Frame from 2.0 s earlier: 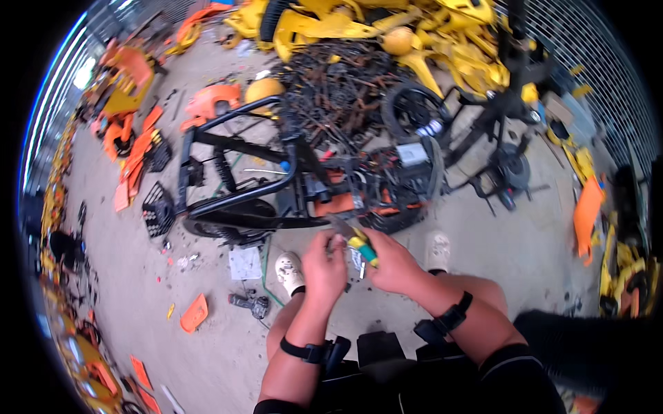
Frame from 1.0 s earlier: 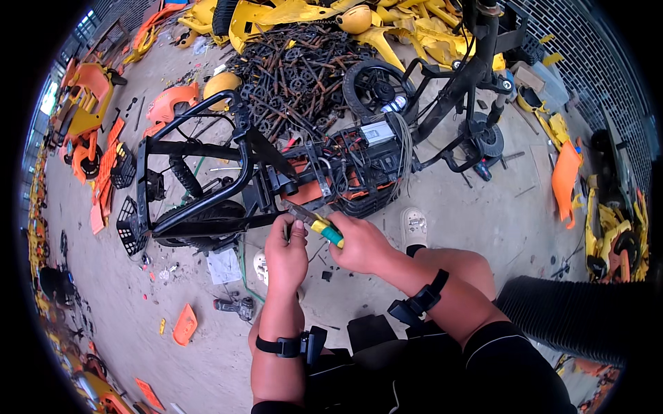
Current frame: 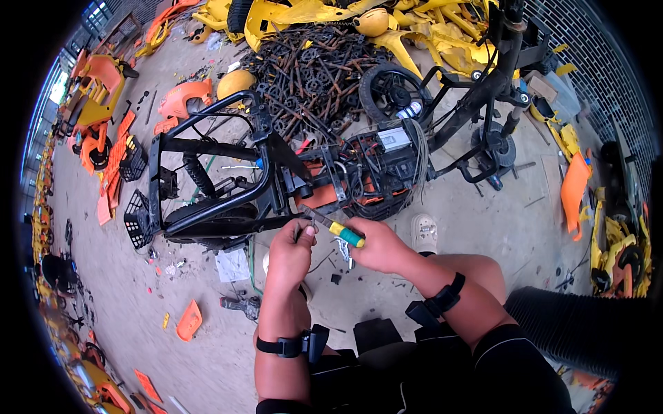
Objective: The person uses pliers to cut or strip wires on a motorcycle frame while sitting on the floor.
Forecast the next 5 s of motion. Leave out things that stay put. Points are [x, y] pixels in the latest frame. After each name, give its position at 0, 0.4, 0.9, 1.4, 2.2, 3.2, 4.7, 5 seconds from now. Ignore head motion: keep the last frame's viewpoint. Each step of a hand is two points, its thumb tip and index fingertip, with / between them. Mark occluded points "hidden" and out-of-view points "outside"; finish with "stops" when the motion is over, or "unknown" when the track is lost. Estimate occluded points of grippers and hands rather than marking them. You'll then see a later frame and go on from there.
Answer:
pliers with green and yellow handles: [340, 229] [344, 224] [354, 228] [341, 240] [345, 236] [352, 232] [349, 227] [346, 226]
short thin wire: [312, 223] [315, 225] [309, 235] [316, 245] [315, 246] [319, 244] [315, 237] [311, 235]
left hand: [310, 229]/[315, 232] [312, 232]/[316, 236] [305, 239]/[310, 239] [313, 241]/[313, 237] [318, 243]/[316, 238] [317, 245]/[317, 236] [311, 237]/[314, 228] [308, 238]/[309, 229]
right hand: [353, 248]/[347, 228] [358, 240]/[352, 220] [373, 247]/[360, 227] [364, 261]/[350, 214] [367, 249]/[354, 206] [375, 235]/[362, 201] [374, 231]/[359, 201] [370, 230]/[356, 203]

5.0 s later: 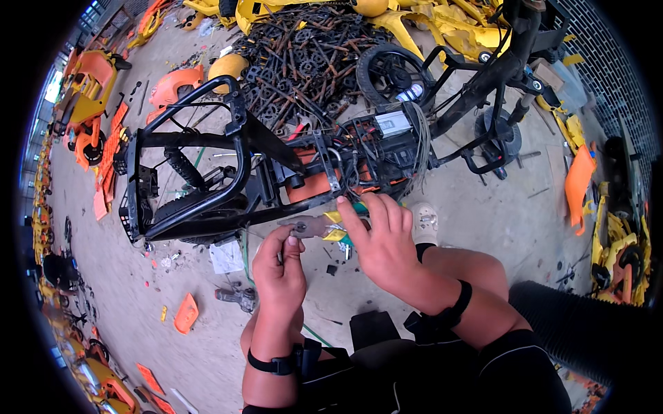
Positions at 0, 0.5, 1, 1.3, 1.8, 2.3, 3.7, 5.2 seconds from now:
pliers with green and yellow handles: [335, 226] [333, 229] [327, 237] [326, 237] [330, 236] [353, 196] [334, 236] [330, 238]
right hand: [362, 230]/[345, 200] [356, 238]/[344, 205] [353, 244]/[335, 209] [354, 244]/[334, 211] [355, 255]/[333, 216] [369, 230]/[360, 188] [363, 239]/[332, 204] [356, 245]/[336, 218]

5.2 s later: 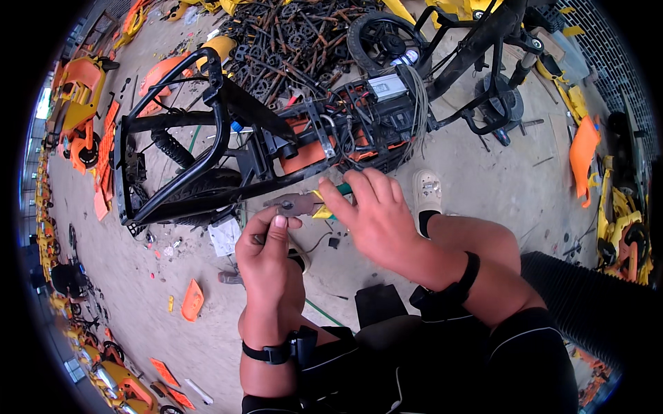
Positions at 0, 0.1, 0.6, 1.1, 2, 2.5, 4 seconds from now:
pliers with green and yellow handles: [322, 204] [323, 203] [330, 198] [336, 179] [331, 186] [326, 186] [366, 167]
short thin wire: [284, 214] [284, 213] [288, 207] [293, 200] [279, 220] [289, 196] hidden
left hand: [279, 216]/[285, 207] [279, 214]/[286, 205] [284, 208]/[292, 205] [288, 211]/[294, 202] [263, 206]/[280, 203] [284, 196]/[293, 201] [334, 219]/[333, 217]
right hand: [352, 210]/[327, 180] [350, 208]/[326, 179] [357, 209]/[333, 178] [363, 201]/[342, 162] [361, 203]/[335, 166] [357, 196]/[330, 167] [370, 172]/[354, 156]

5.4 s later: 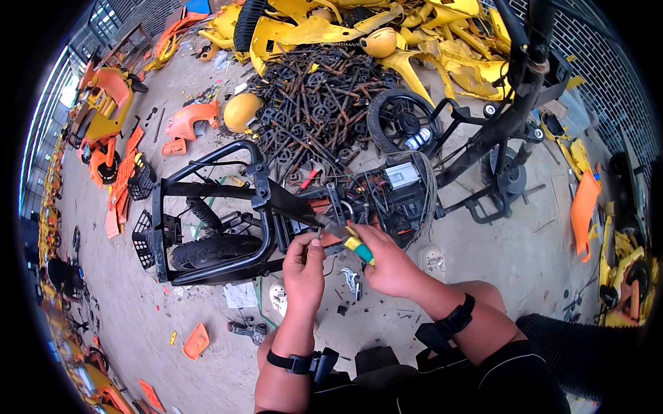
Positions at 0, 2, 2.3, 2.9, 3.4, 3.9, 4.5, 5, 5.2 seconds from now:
pliers with green and yellow handles: [353, 241] [350, 285] [344, 278] [354, 281] [362, 304] [344, 289] [337, 284] [334, 270] [332, 272]
short thin wire: [319, 236] [322, 284] [320, 284] [318, 284] [316, 284] [305, 287] [315, 274] [313, 263] [313, 264]
left hand: [316, 240]/[321, 236] [322, 290]/[325, 285] [318, 280]/[317, 275] [331, 282]/[330, 280] [316, 286]/[311, 289] [302, 291]/[298, 281] [314, 281]/[310, 275] [310, 267]/[307, 262] [311, 268]/[308, 264]
right hand: [372, 264]/[354, 225] [357, 301]/[356, 273] [347, 295]/[349, 273] [357, 296]/[360, 284] [362, 315]/[357, 313] [347, 313]/[337, 300] [343, 314]/[333, 292] [341, 292]/[336, 271] [335, 294]/[340, 279]

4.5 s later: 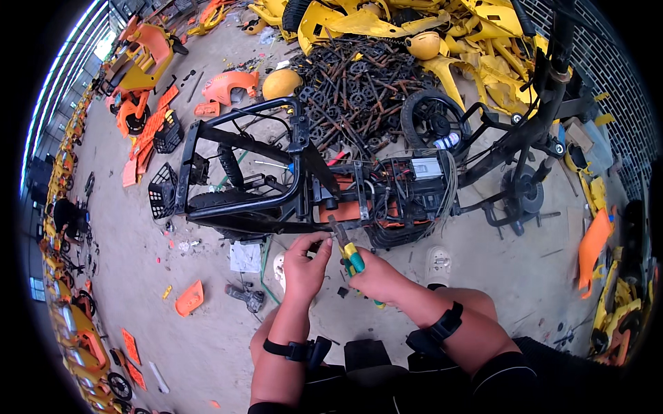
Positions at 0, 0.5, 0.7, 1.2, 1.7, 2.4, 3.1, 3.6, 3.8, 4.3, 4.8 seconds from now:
pliers with green and yellow handles: [350, 252] [350, 238] [348, 240] [349, 297] [361, 290] [357, 272] [347, 269] [349, 274] [351, 283] [355, 281] [360, 280]
short thin wire: [331, 236] [332, 225] [331, 227] [329, 260] [328, 287] [339, 250] [333, 251] [335, 256] [336, 264] [336, 273] hidden
left hand: [329, 242]/[327, 236] [328, 228]/[327, 223] [329, 230]/[327, 226] [329, 286]/[327, 286] [322, 286]/[321, 285] [340, 251]/[338, 251] [334, 252]/[327, 255] [337, 259]/[329, 261] [338, 266]/[328, 267] [335, 270]/[330, 270] [345, 265]/[339, 264]
right hand: [349, 283]/[344, 260] [352, 261]/[351, 241] [346, 261]/[353, 250] [344, 310]/[346, 313] [355, 300]/[357, 307] [359, 295]/[352, 283] [352, 288]/[347, 278] [355, 294]/[350, 286] [356, 299]/[349, 289] [353, 300]/[350, 289] [356, 293]/[353, 287]

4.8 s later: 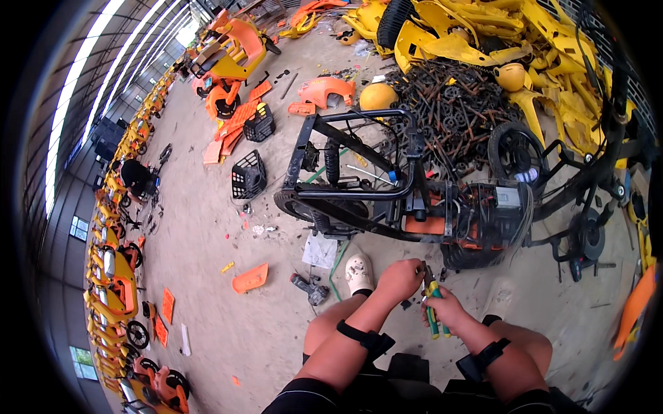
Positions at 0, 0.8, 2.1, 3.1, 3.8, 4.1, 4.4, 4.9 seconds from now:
pliers with green and yellow handles: [432, 291] [426, 280] [426, 298] [428, 271] [429, 279] [429, 281] [428, 285] [433, 278]
short thin wire: hidden hidden hidden hidden [414, 241] [424, 257] [423, 261] [424, 254]
left hand: [423, 274]/[418, 272] [411, 265]/[409, 263] [415, 278]/[414, 277] [416, 249]/[411, 250] [416, 240]/[412, 239] [422, 259]/[420, 255] [421, 264]/[419, 261] [423, 256]/[419, 254]
right hand: [425, 302]/[424, 297] [420, 291]/[419, 292] [423, 319]/[420, 305] [428, 290]/[424, 279] [426, 297]/[424, 288] [429, 299]/[423, 287] [427, 305]/[422, 292] [430, 296]/[426, 281]

